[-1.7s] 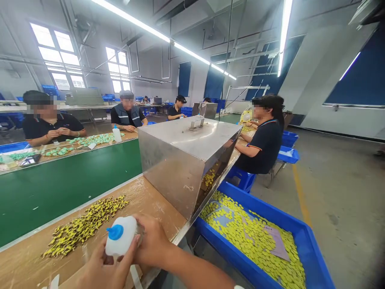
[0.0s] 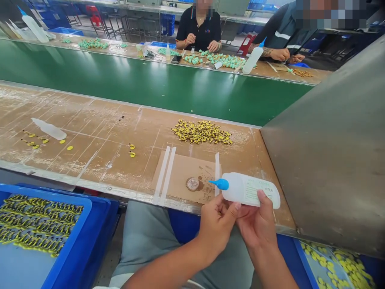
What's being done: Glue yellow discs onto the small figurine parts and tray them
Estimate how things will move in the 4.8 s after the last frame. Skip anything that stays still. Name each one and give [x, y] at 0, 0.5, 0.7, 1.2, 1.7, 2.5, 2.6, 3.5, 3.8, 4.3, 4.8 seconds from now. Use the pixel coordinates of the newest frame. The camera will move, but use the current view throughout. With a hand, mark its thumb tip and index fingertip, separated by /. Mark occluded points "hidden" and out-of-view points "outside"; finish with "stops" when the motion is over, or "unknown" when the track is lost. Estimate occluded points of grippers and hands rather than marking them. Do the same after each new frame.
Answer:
white glue bottle with blue nozzle: [248, 189] [243, 185] [242, 185] [243, 184] [244, 185] [243, 179] [253, 172] [275, 131] [273, 133] stops
yellow disc: hidden hidden hidden hidden hidden hidden hidden hidden [170, 212] [177, 207] [192, 226]
small yellow and black figurine part: hidden hidden hidden hidden hidden hidden hidden hidden hidden [218, 141] [219, 149]
yellow disc: hidden hidden hidden hidden hidden hidden hidden hidden [164, 223] [174, 227] [184, 231]
left hand: [239, 203]/[240, 205] [227, 196]/[234, 190] [225, 195]/[233, 189] [223, 193]/[232, 196] [221, 194]/[232, 199] [227, 200]/[231, 192] [229, 203]/[233, 198] [170, 202]/[171, 201] [173, 208]/[173, 193] [183, 209]/[180, 203] [194, 221]/[193, 219]
right hand: [258, 189]/[249, 178] [247, 183]/[246, 175] [246, 183]/[245, 175] [244, 182]/[246, 174] [244, 183]/[247, 174] [259, 177]/[249, 169] [265, 171]/[248, 164] [281, 131]/[262, 126] [254, 146]/[246, 146] [215, 143]/[215, 142] [219, 152]/[221, 149]

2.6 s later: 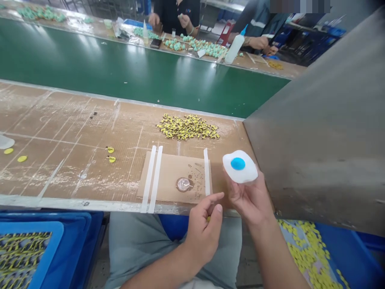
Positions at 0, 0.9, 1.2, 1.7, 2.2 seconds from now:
white glue bottle with blue nozzle: [240, 167] [257, 124] stops
yellow disc: hidden hidden [161, 222] [169, 215] [186, 232]
small yellow and black figurine part: hidden hidden hidden [205, 137] [207, 145]
yellow disc: hidden hidden [155, 236] [166, 238] [178, 239]
left hand: [221, 204]/[224, 196] [160, 213]/[161, 209] [164, 217]/[162, 199] [174, 217]/[171, 209] [188, 227]/[185, 222]
right hand: [252, 165]/[235, 159] [262, 124]/[245, 119] [241, 141]/[233, 141] [202, 139]/[202, 137] [207, 148]/[209, 145]

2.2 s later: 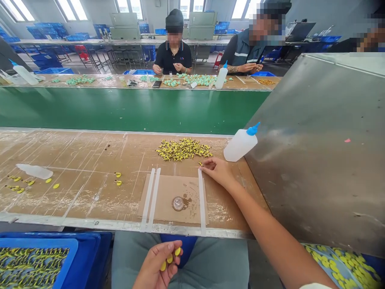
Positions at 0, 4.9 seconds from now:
left hand: [178, 245]/[179, 243] outside

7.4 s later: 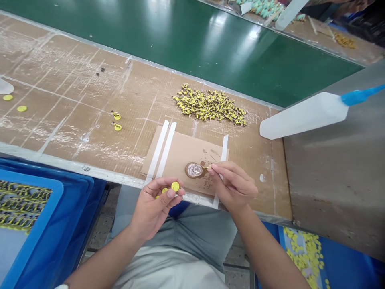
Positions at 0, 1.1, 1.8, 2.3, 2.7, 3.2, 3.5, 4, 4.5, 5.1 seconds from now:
yellow disc: [175, 186] [187, 184] [196, 189] [195, 192] [195, 192] [197, 193] [197, 193] [194, 192] [201, 204] [207, 212]
small yellow and black figurine part: [208, 168] [215, 176] [207, 189] [204, 192] [204, 192] [203, 192] [203, 193] [200, 193] [207, 204] [214, 209]
left hand: [175, 190]/[174, 179] [186, 185]/[188, 178] [196, 189]/[199, 180] [196, 192]/[197, 183] [195, 192]/[197, 183] [197, 195]/[198, 184] [197, 194]/[198, 184] [197, 197]/[198, 186] [205, 207]/[203, 197] [214, 215]/[208, 207]
right hand: [212, 172]/[214, 168] [221, 177]/[227, 172] [215, 191]/[222, 187] [212, 194]/[218, 193] [210, 194]/[217, 192] [209, 196]/[216, 195] [208, 196]/[215, 196] [205, 197]/[209, 195] [211, 206]/[219, 204] [218, 211]/[227, 209]

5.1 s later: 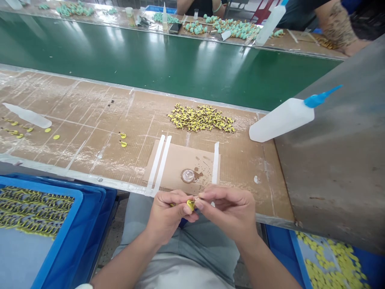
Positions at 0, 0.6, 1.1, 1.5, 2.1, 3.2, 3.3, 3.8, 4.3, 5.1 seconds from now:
yellow disc: [190, 206] [190, 227] [193, 218] [192, 232] [190, 221] [177, 216] [174, 217] [144, 187] [128, 144] [126, 141]
small yellow and black figurine part: [193, 201] [194, 223] [196, 214] [195, 227] [193, 217] [180, 215] [179, 214] [150, 184] [130, 142] [128, 140]
yellow disc: hidden hidden hidden hidden hidden hidden hidden [139, 196] [108, 192] [114, 189]
yellow disc: hidden hidden hidden hidden hidden hidden hidden [134, 203] [100, 208] hidden
left hand: [194, 207]/[191, 202] [193, 227]/[185, 219] [198, 225]/[192, 212] [193, 235]/[188, 224] [191, 225]/[187, 214] [177, 213]/[176, 208] [174, 214]/[174, 209] [136, 178]/[151, 179] [111, 191]/[112, 173] [114, 189]/[117, 182]
right hand: [197, 204]/[201, 200] [195, 227]/[200, 216] [198, 214]/[201, 205] [196, 234]/[200, 218] [194, 224]/[202, 212] [185, 216]/[194, 214] [183, 216]/[189, 212] [150, 180]/[155, 178] [129, 143]/[129, 143] [128, 143]/[126, 140]

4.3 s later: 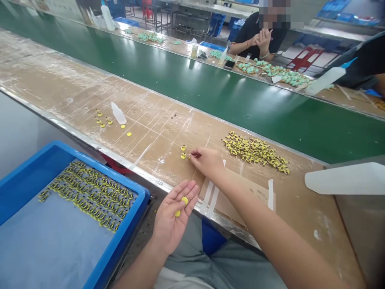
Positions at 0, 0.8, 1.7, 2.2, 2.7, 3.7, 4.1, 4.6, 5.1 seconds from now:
yellow disc: [185, 200] [184, 198] [229, 229] [259, 265] [267, 249] [234, 231] [237, 196] [238, 193] [237, 192]
small yellow and black figurine part: hidden hidden hidden hidden hidden [269, 166] [275, 192] [264, 205] [262, 204]
left hand: [187, 200]/[188, 182] [187, 198]/[184, 191] [231, 228]/[228, 228] [269, 270]/[254, 247] [281, 258]/[256, 236] [240, 236]/[228, 222] [241, 201]/[231, 191] [239, 194]/[235, 187] [237, 192]/[236, 187]
right hand: [193, 156]/[191, 156] [189, 156]/[187, 152] [235, 231]/[228, 232] unknown

